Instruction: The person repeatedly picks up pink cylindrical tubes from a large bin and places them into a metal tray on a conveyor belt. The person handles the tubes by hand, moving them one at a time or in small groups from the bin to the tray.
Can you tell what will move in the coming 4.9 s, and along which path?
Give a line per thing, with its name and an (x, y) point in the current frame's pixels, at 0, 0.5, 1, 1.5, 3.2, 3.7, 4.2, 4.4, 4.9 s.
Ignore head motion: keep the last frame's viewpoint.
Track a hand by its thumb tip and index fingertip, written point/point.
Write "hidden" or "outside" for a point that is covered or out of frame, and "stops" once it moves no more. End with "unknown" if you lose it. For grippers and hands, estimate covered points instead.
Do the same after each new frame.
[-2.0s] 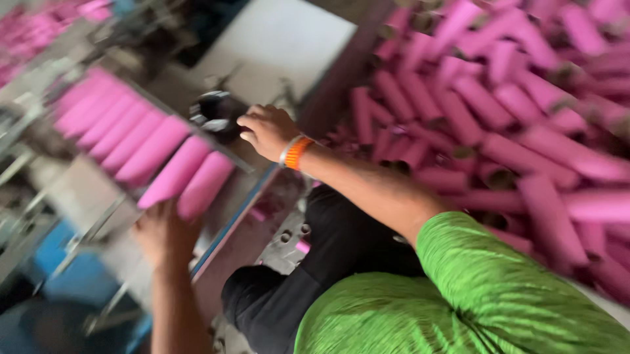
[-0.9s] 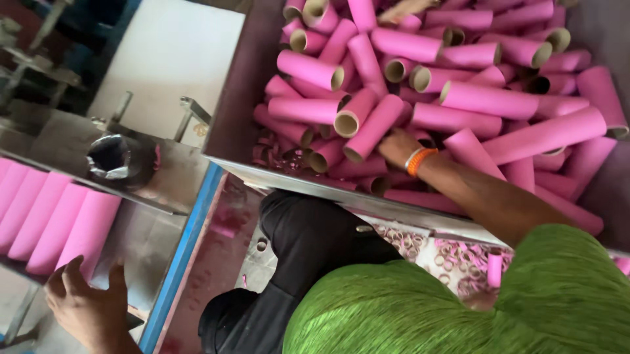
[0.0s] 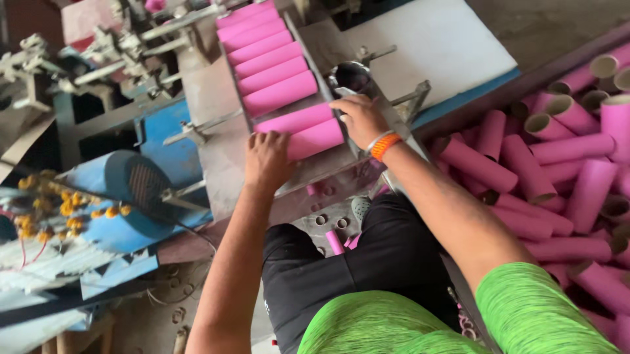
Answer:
pair of pink tubes: (298, 132) (288, 107) (293, 94) (287, 86) (287, 86) (287, 86) (287, 86) hidden hidden
pair of pink tubes: hidden (460, 156) (459, 180) (520, 150) (274, 121) (278, 105) (283, 85) stops
pair of pink tubes: hidden hidden hidden hidden (511, 219) outside outside (470, 113) (316, 130)
left hand: (298, 164)/(287, 135) (273, 143)/(251, 117) (273, 141)/(253, 124) (277, 141)/(258, 121) (252, 138)/(238, 125) unknown
right hand: (345, 113)/(333, 105) (487, 176)/(503, 154) (501, 176)/(514, 162) (562, 148)/(563, 138) (545, 205)/(558, 183) outside outside (518, 89)/(543, 54) (358, 113)/(366, 108)

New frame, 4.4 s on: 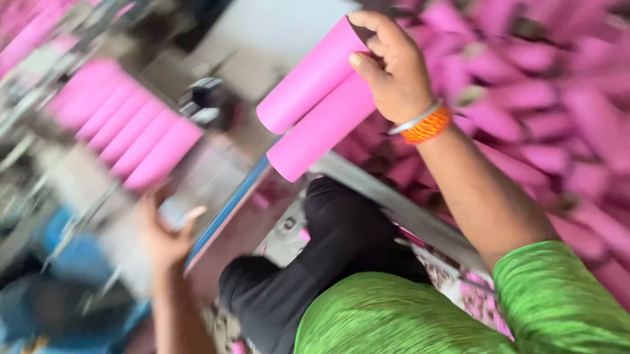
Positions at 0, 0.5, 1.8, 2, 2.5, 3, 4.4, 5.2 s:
pair of pink tubes: (320, 100) (216, 162) (180, 161) (191, 147) (133, 149) stops
pair of pink tubes: hidden hidden (458, 116) (471, 115) (248, 138) (228, 164) (206, 159) (189, 139)
pair of pink tubes: hidden hidden hidden hidden hidden hidden (384, 91) (201, 169)
left hand: (201, 210)/(166, 190) (224, 197)/(193, 172) (189, 191)/(158, 181) (197, 180)/(163, 167) (207, 208)/(165, 172) (221, 203)/(192, 178) (196, 189)/(165, 179) (216, 212)/(169, 180)
right hand: (352, 59)/(354, 21) (243, 131)/(248, 123) (517, 99)/(527, 88) (526, 82)/(524, 68) (244, 112)/(234, 101) (344, 114)/(347, 105) (434, 57)/(419, 47) (235, 132)/(224, 122)

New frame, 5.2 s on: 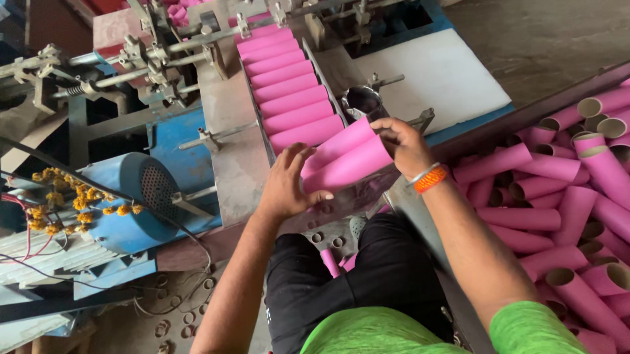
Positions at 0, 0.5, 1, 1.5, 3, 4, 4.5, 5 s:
pair of pink tubes: (345, 157) (333, 165) (327, 158) (334, 147) (317, 104) stops
pair of pink tubes: hidden hidden hidden (538, 200) (388, 150) (318, 149) (318, 129) (318, 114)
pink tube: hidden hidden hidden hidden hidden (480, 170) (465, 176) (377, 155)
left hand: (332, 198)/(313, 151) (327, 192)/(322, 160) (335, 173)/(320, 150) (335, 170)/(323, 151) (320, 180)/(296, 137) (321, 149)/(301, 127) (328, 154)/(312, 130) (365, 187)/(349, 140)
right hand: (375, 143)/(371, 131) (430, 158)/(427, 151) (520, 176)/(545, 159) (579, 199)/(596, 194) (425, 123)/(429, 110) (484, 188)/(491, 168) (463, 187)/(472, 160) (394, 147)/(416, 115)

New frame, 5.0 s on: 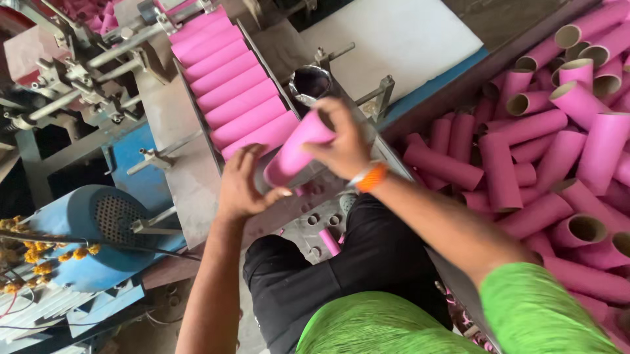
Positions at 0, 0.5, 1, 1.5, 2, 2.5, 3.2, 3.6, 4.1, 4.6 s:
pink tube: (298, 149) (268, 155) (252, 138) (257, 140) (232, 125) stops
pair of pink tubes: hidden (439, 150) (437, 145) (476, 124) (310, 146) (266, 154) (254, 147) (260, 149) (243, 142) (219, 120)
pair of pink tubes: hidden hidden hidden hidden hidden hidden (470, 185) (475, 193) (483, 191) (421, 104)
left hand: (288, 188)/(258, 144) (271, 178)/(253, 145) (266, 173)/(250, 149) (259, 170)/(240, 150) (234, 208)/(204, 174) (258, 195)/(239, 161) (250, 168)/(232, 143) (255, 174)/(237, 154) (254, 171)/(232, 153) (238, 181)/(233, 180)
right hand: (302, 141)/(314, 102) (456, 148)/(463, 134) (428, 190)/(408, 178) (515, 120)/(495, 109) (342, 134)/(334, 127) (307, 137)/(299, 132) (489, 185)/(507, 163) (485, 188)/(521, 165) (521, 172)/(535, 159) (475, 80)/(494, 56)

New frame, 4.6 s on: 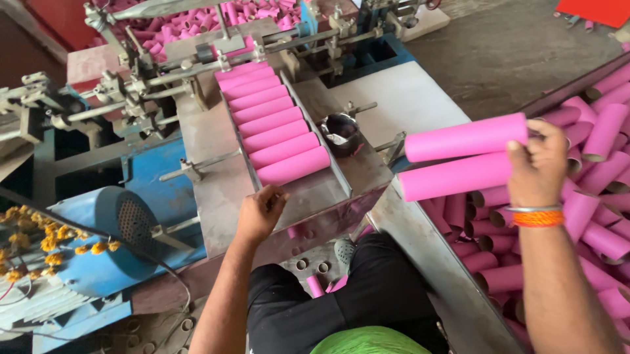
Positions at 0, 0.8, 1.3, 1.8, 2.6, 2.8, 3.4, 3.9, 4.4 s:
pair of pink tubes: (463, 157) (319, 164) (295, 177) (283, 179) (288, 156) (285, 155) (283, 148) (279, 129) (279, 129)
pair of pink tubes: hidden hidden hidden hidden hidden hidden (469, 240) (327, 166) (309, 169)
left hand: (287, 197)/(280, 196) (304, 206)/(291, 172) (301, 201)/(292, 176) (289, 188)/(279, 169) (294, 179)/(278, 165) (295, 177)/(278, 163) (295, 173)/(279, 161) (312, 200)/(295, 161) (302, 198)/(297, 167)
right hand: (510, 147)/(528, 131) (339, 140)/(343, 126) (422, 173)/(426, 172) (405, 199)/(411, 181) (415, 236)/(404, 227) (443, 226)/(436, 217) (475, 247)/(463, 243) (365, 153)/(356, 142) (472, 167)/(469, 159)

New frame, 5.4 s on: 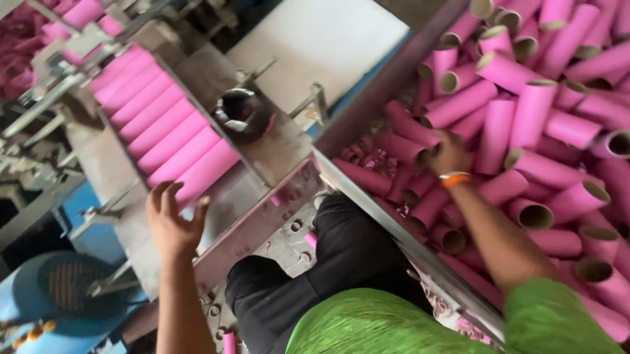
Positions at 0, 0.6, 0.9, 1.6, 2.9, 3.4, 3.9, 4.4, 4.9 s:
pair of pink tubes: (197, 165) (179, 178) (159, 160) (159, 160) (159, 160) (159, 160) hidden hidden hidden
pair of pink tubes: (406, 136) (312, 147) (254, 159) (206, 184) (175, 185) (178, 158) stops
pair of pink tubes: hidden hidden hidden hidden (445, 149) (328, 150) (228, 173) (208, 186) (204, 180)
left hand: (208, 196)/(180, 183) (205, 204)/(183, 195) (201, 214)/(173, 198) (216, 217)/(192, 195) (194, 189)/(174, 185) (200, 241)/(192, 234) (216, 250)/(179, 230) (211, 224)/(187, 203) (203, 208)/(177, 193)
right hand: (425, 149)/(433, 128) (348, 135)/(335, 103) (279, 144)/(264, 118) (372, 129)/(361, 118) (440, 150)/(441, 149) (366, 119)/(365, 105) (243, 138)/(236, 125) (370, 124)/(374, 116) (419, 166)/(417, 153)

